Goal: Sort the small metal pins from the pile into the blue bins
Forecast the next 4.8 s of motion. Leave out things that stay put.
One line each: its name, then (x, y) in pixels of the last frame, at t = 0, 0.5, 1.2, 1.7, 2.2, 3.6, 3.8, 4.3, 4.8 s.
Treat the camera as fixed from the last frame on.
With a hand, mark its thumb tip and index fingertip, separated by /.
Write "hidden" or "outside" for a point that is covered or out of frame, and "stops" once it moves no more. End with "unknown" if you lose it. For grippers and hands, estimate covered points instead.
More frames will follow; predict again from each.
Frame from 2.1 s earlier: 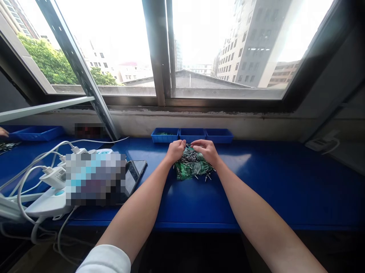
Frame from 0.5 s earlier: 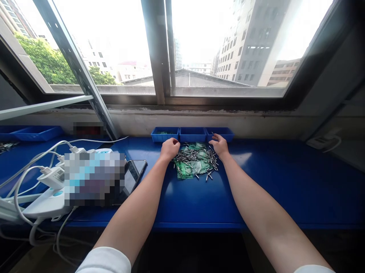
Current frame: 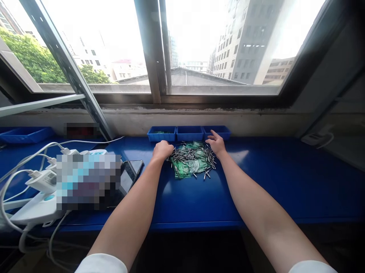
left hand: (171, 149)/(171, 149) (170, 149)/(169, 150) (178, 148)/(176, 149) (178, 143)/(178, 145) (190, 147)/(191, 147) (191, 140)/(187, 143) (189, 141)/(187, 144) (189, 140)/(187, 150) (187, 142)/(187, 148)
right hand: (207, 140)/(211, 130) (204, 143)/(205, 141) (199, 146)/(199, 149) (200, 143)/(200, 144) (191, 148)/(190, 149) (191, 143)/(191, 144) (193, 143)/(192, 143) stops

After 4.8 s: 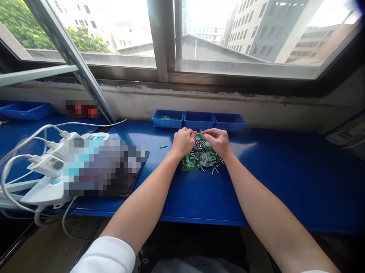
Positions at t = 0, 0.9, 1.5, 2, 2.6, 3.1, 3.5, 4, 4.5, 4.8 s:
small metal pin: hidden hidden (215, 131) (207, 134) (219, 122) hidden hidden hidden hidden hidden
left hand: (196, 132)/(194, 138) (193, 130)/(193, 137) (182, 128)/(183, 130) (201, 138)/(202, 133) (185, 130)/(187, 127) (189, 135)/(191, 134) (188, 135)/(189, 134) (187, 134)/(189, 133) (186, 134)/(188, 132) (189, 138)/(189, 138)
right hand: (205, 134)/(202, 134) (202, 138)/(199, 136) (220, 129)/(216, 133) (213, 133)/(208, 135) (224, 127)/(221, 125) (221, 128)/(225, 119) (220, 130)/(225, 121) (221, 130)/(227, 119) (205, 137)/(203, 137) (200, 139)/(200, 140)

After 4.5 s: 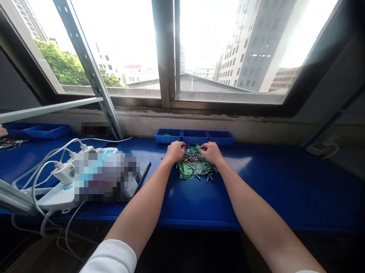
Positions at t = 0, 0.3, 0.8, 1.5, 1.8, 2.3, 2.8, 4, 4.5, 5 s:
small metal pin: hidden hidden (190, 146) (198, 143) (210, 137) (213, 138) hidden hidden hidden hidden
left hand: (184, 147)/(186, 147) (187, 151)/(187, 152) (190, 142)/(191, 142) (194, 141)/(194, 145) (186, 140)/(186, 141) (182, 146)/(184, 145) (190, 151)/(191, 150) (194, 150)/(194, 152) (191, 145)/(190, 140) (182, 145)/(183, 142)
right hand: (200, 150)/(199, 150) (196, 152)/(197, 152) (192, 150)/(190, 146) (201, 143)/(200, 147) (215, 139)/(213, 140) (214, 142)/(212, 140) (201, 151)/(202, 152) (196, 146)/(196, 151) (203, 142)/(201, 142) (213, 142)/(218, 131)

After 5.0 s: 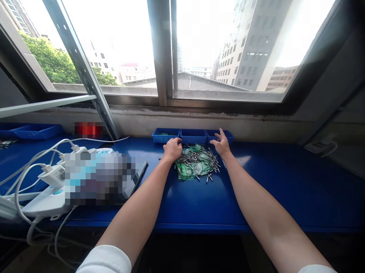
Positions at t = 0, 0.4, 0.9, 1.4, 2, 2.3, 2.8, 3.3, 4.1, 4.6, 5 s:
small metal pin: hidden hidden hidden (193, 147) (216, 134) hidden hidden hidden hidden hidden hidden
small metal pin: hidden hidden hidden hidden hidden hidden hidden hidden (194, 146) (196, 145) (210, 134)
left hand: (180, 144)/(181, 141) (189, 153)/(188, 154) (188, 151)/(188, 153) (190, 147)/(192, 148) (185, 146)/(185, 144) (187, 147)/(186, 145) (191, 152)/(190, 152) (190, 151)/(189, 153) (192, 145)/(194, 145) stops
right hand: (212, 141)/(217, 130) (197, 150)/(195, 148) (194, 151)/(194, 153) (195, 147)/(195, 147) (209, 142)/(214, 134) (209, 144)/(216, 131) (194, 152)/(195, 149) (194, 152)/(195, 146) (197, 146)/(195, 148) (200, 144)/(198, 146) (211, 140)/(211, 134)

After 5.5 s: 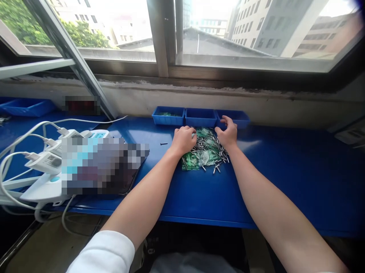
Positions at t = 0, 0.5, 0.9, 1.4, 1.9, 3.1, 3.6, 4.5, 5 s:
left hand: (196, 135)/(196, 134) (196, 137)/(196, 137) (183, 155)/(186, 137) (132, 189)/(130, 169) (186, 164)/(185, 159) (140, 182)/(135, 165) (138, 185)/(131, 163) (131, 187)/(122, 163) (135, 188)/(127, 165)
right hand: (219, 128)/(222, 117) (218, 128)/(215, 125) stops

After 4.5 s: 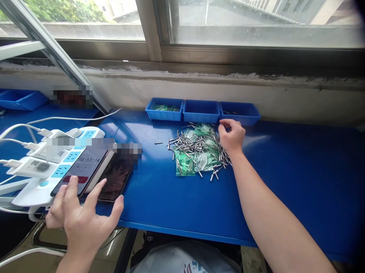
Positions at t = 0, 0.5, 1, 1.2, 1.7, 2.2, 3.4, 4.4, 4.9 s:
left hand: (121, 196)/(104, 175) (126, 195)/(115, 172) (156, 191)/(157, 182) (195, 166)/(191, 161) (205, 141)/(204, 135) (203, 141)/(203, 144) (197, 126)/(195, 127) (190, 130)/(195, 130) (186, 131)/(193, 131)
right hand: (223, 126)/(219, 123) (223, 126)/(219, 123) (222, 126)/(219, 123) (223, 126)/(220, 123) (216, 129)/(212, 127) (208, 140)/(204, 140) (198, 135)/(197, 138) (199, 130)/(197, 130) (199, 137)/(196, 133)

